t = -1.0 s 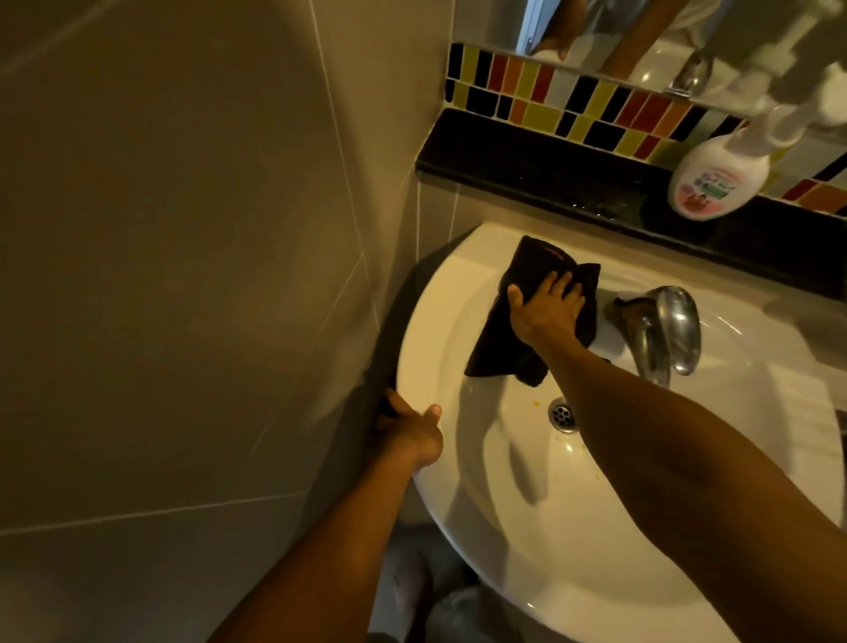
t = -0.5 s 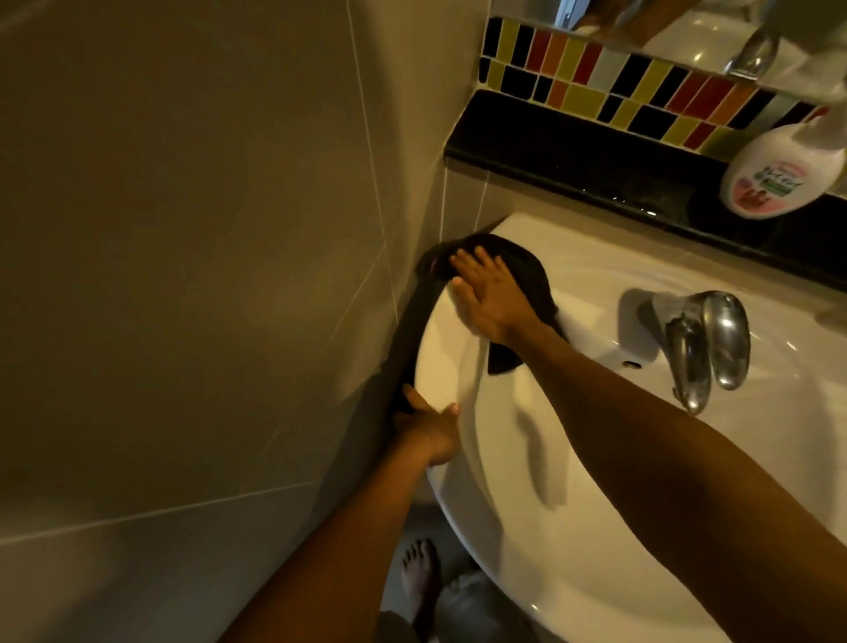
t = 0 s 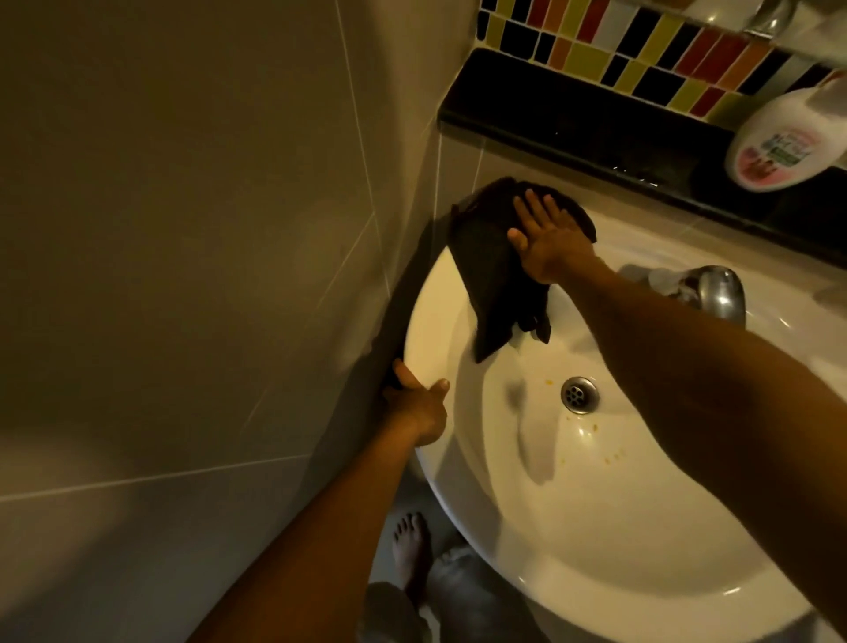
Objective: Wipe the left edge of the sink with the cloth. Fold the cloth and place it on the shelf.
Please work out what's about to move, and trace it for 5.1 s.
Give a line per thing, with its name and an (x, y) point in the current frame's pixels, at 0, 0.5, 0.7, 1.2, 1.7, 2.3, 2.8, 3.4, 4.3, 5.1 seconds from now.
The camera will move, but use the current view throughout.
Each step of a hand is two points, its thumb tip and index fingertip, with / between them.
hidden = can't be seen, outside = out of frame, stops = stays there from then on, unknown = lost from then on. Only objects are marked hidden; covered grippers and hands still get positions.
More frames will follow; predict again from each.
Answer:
black cloth: (513, 259) (564, 286) (563, 292) (555, 297) (559, 347) (704, 399) outside outside outside hidden
left hand: (442, 380)/(387, 363) (441, 380)/(398, 364) (442, 380)/(402, 364) (442, 380)/(398, 366) (521, 356)/(507, 282) (727, 339)/(743, 314) outside outside unknown
right hand: (514, 231)/(523, 198) (568, 302)/(603, 274) (587, 288)/(607, 272) (596, 312)/(608, 281) (592, 332)/(581, 311) (845, 384)/(824, 344) outside outside unknown

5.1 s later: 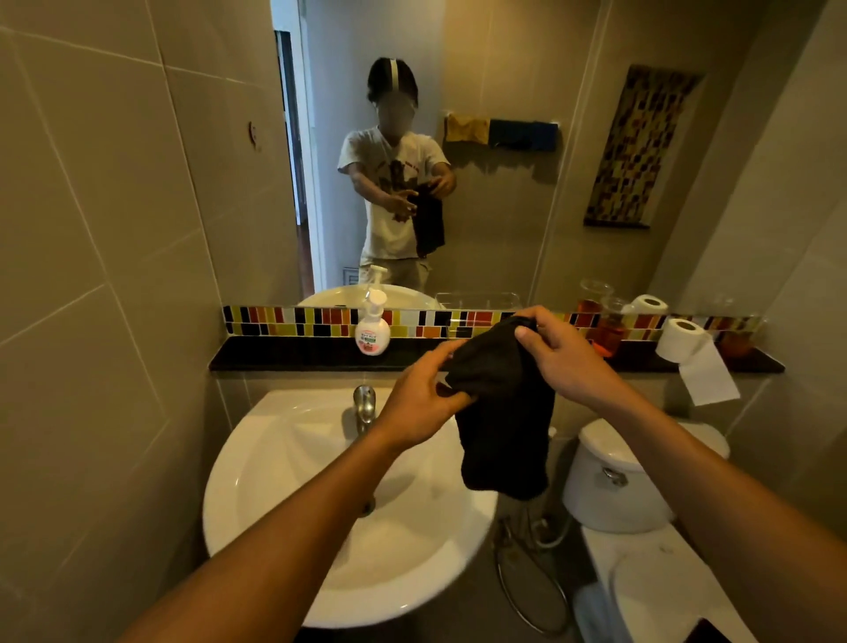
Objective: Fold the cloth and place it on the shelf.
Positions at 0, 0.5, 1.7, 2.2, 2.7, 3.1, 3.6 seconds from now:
black cloth: (506, 408) (503, 445) (477, 530) (503, 503) (531, 428) (530, 357) (501, 316)
left hand: (478, 392)/(474, 343) (479, 362)/(478, 380) (452, 497)/(454, 484) (480, 492)/(481, 474) (499, 397)/(500, 393) (498, 325)/(496, 325) (474, 291)/(476, 293)
right hand: (513, 325)/(503, 327) (545, 359)/(541, 390) (496, 518)/(506, 502) (533, 481)/(525, 480) (562, 419)/(563, 413) (553, 336)/(555, 336) (523, 296)/(523, 297)

